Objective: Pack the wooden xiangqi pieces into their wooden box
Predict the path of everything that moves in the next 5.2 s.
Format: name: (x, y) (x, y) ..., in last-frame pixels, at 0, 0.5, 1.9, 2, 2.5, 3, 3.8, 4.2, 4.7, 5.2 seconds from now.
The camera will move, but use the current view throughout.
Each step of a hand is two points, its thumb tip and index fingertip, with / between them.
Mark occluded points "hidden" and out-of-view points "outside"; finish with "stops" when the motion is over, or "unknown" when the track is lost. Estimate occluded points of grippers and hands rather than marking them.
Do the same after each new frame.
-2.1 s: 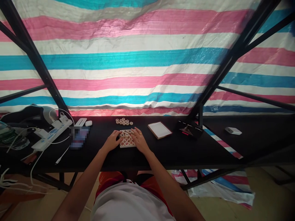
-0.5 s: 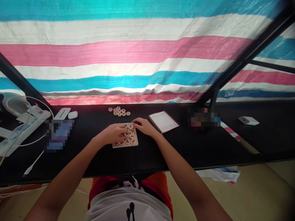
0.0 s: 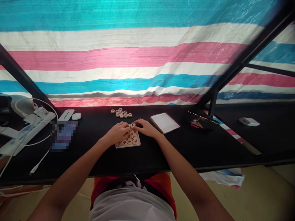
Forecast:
shallow wooden xiangqi box: (128, 137) (128, 137) (128, 137) (128, 137) (128, 137) (128, 137) (134, 133) stops
round wooden xiangqi piece: (112, 111) (112, 111) (112, 111) (112, 111) (112, 111) (112, 111) (112, 111) (112, 111) (113, 111) (108, 117)
round wooden xiangqi piece: (122, 115) (122, 115) (122, 115) (122, 115) (122, 115) (122, 115) (123, 130) (123, 132) stops
round wooden xiangqi piece: (118, 115) (118, 115) (129, 129) (130, 129) (133, 129) (135, 130) hidden hidden hidden hidden
left hand: (130, 132)/(132, 131) (116, 119)/(117, 112) (132, 129)/(132, 129) (135, 132)/(135, 132) (135, 132)/(134, 134) (115, 118)/(121, 111) (128, 134)/(128, 133) (127, 133)/(127, 135) (115, 117)/(116, 112) (109, 119)/(110, 119)
right hand: (133, 128)/(132, 124) (133, 128)/(132, 124) (134, 125)/(131, 124) (136, 122)/(132, 123) (135, 124)/(133, 123) (137, 125)/(133, 123) (139, 122)/(137, 121) stops

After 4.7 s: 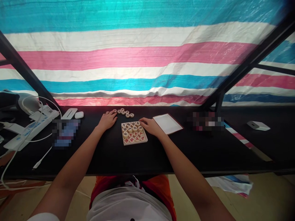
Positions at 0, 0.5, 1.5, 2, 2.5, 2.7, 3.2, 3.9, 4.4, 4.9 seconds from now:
round wooden xiangqi piece: (123, 110) (123, 110) (123, 110) (123, 110) (123, 110) (123, 110) (123, 110) (123, 110) (121, 110) (116, 111)
round wooden xiangqi piece: (123, 112) (123, 112) (123, 112) (123, 112) (123, 112) (123, 112) (123, 112) (124, 112) (119, 115) (114, 118)
round wooden xiangqi piece: (119, 111) (119, 111) (119, 111) (115, 114) (113, 119) (124, 126) hidden hidden hidden hidden
round wooden xiangqi piece: (115, 111) (110, 117) hidden hidden hidden hidden hidden hidden hidden hidden
left hand: (117, 117)/(118, 112) (111, 119)/(112, 118) (119, 116)/(121, 112) (116, 115)/(118, 111) (115, 118)/(116, 117) (131, 127)/(131, 126) (136, 134)/(136, 136) (117, 120)/(125, 114) (119, 115)/(124, 112) (117, 118)/(117, 116)
right hand: (141, 122)/(139, 122) (141, 123)/(139, 123) (141, 123)/(139, 122) (141, 123)/(139, 123) (141, 123)/(139, 123) (141, 123)/(138, 123) (139, 131)/(137, 122) (138, 130)/(138, 122) (137, 131)/(135, 120) (137, 139)/(134, 120)

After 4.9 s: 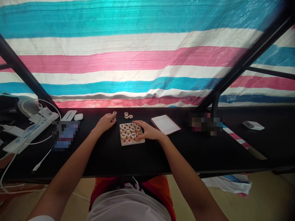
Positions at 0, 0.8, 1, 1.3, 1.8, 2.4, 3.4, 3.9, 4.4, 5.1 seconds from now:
round wooden xiangqi piece: (130, 117) (130, 117) (130, 117) (130, 117) (130, 117) (130, 117) (131, 116) (138, 120) (144, 124) (139, 130)
round wooden xiangqi piece: (114, 113) (114, 113) (114, 113) (114, 113) (113, 120) (124, 137) hidden hidden (122, 140) (122, 140)
round wooden xiangqi piece: (113, 119) (125, 128) (128, 130) (133, 134) (133, 134) hidden hidden hidden hidden hidden
left hand: (115, 120)/(116, 118) (138, 135)/(139, 134) (138, 136)/(137, 136) (126, 121)/(128, 120) (114, 122)/(115, 120) (126, 143)/(128, 140) (133, 137)/(131, 121) (135, 136)/(133, 123) (131, 132)/(132, 121) (120, 121)/(122, 120)
right hand: (136, 140)/(132, 122) (140, 132)/(136, 121) (140, 132)/(135, 121) (140, 131)/(136, 122) (141, 125)/(135, 122) (138, 125)/(135, 122) (131, 120)/(128, 118) (138, 119)/(134, 121) (142, 126)/(140, 123) (138, 134)/(136, 130)

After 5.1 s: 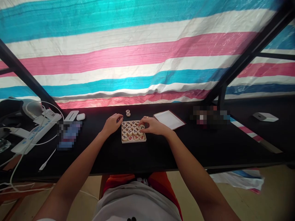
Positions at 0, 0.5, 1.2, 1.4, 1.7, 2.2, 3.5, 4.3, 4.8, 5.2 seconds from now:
round wooden xiangqi piece: (142, 127) (130, 135) stops
round wooden xiangqi piece: (128, 114) (128, 114) (128, 114) (128, 114) (133, 113) (141, 115) (135, 137) stops
round wooden xiangqi piece: (128, 111) (128, 111) (128, 111) (128, 111) (128, 111) (128, 111) (129, 111) (140, 137) stops
left hand: (122, 119)/(124, 118) (123, 119)/(124, 119) (123, 119)/(126, 122) (123, 119)/(125, 121) (123, 120)/(126, 122) stops
right hand: (141, 131)/(139, 128) (132, 140)/(132, 137) (140, 117)/(135, 116) (140, 113)/(131, 112) (135, 114)/(133, 116) (142, 118)/(143, 117) (129, 113)/(127, 113) (144, 137)/(139, 134) (142, 140)/(138, 135) (143, 139)/(141, 132)

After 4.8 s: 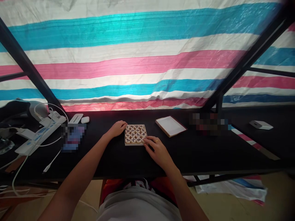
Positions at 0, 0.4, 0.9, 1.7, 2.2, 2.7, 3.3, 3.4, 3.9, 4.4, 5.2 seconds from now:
shallow wooden xiangqi box: (136, 135) (137, 135) (134, 127) (136, 128) (136, 128) (136, 128) (136, 128) (136, 128) (136, 128) (136, 135) (134, 116)
printed yellow box lid with white inside: (171, 126) (171, 126) (171, 126) (171, 125) (158, 118) (145, 123) (140, 118) (141, 121) (136, 128) (136, 127) (134, 115)
round wooden xiangqi piece: (133, 140) (133, 140) (131, 131) (133, 132) (133, 132) (133, 132) (133, 132) hidden hidden hidden hidden
round wooden xiangqi piece: (139, 140) (139, 140) (136, 131) (138, 132) (138, 132) (138, 132) (138, 132) hidden hidden hidden hidden
round wooden xiangqi piece: (144, 140) (145, 140) (141, 131) (143, 132) (143, 132) (143, 132) (143, 132) hidden hidden hidden hidden
round wooden xiangqi piece: (128, 140) (128, 140) (126, 131) (128, 132) (128, 132) hidden hidden hidden hidden hidden hidden
left hand: (127, 124)/(129, 126) (128, 125)/(128, 128) (123, 123)/(127, 121) (125, 123)/(126, 119) (129, 121)/(130, 117) (134, 123)/(129, 110) (132, 119)/(126, 119) (133, 120)/(127, 121) (129, 125)/(125, 123) (129, 126)/(126, 129) (129, 123)/(131, 116)
right hand: (147, 145)/(143, 139) (147, 143)/(145, 136) (143, 126)/(141, 124) (161, 128)/(160, 123) (162, 125)/(162, 116) (152, 119)/(152, 112) (151, 121)/(150, 112) (152, 120)/(152, 112) (145, 128)/(145, 122) (143, 126)/(142, 122) (140, 127)/(137, 121)

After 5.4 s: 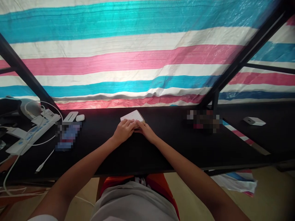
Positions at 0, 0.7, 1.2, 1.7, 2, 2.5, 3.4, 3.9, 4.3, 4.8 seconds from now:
shallow wooden xiangqi box: (132, 119) (135, 127) (135, 121) (132, 129) hidden hidden hidden hidden hidden hidden
printed yellow box lid with white inside: (139, 116) (135, 137) (135, 118) (132, 120) (133, 122) (137, 133) (133, 126) (134, 125) (136, 122) (135, 120)
left hand: (133, 128)/(138, 122) (126, 121)/(128, 124) (125, 124)/(127, 118) (125, 122)/(123, 115) (127, 127)/(128, 119) (124, 123)/(128, 134) (129, 124)/(129, 125) (129, 123)/(130, 124) (131, 133)/(134, 125) (131, 130)/(132, 123)
right hand: (136, 122)/(132, 123) (142, 119)/(138, 120) (141, 123)/(141, 118) (140, 123)/(141, 122) (140, 124)/(143, 118) (142, 122)/(138, 120) (138, 125)/(137, 121) (140, 123)/(139, 120) (144, 119)/(143, 117) (141, 120)/(145, 115)

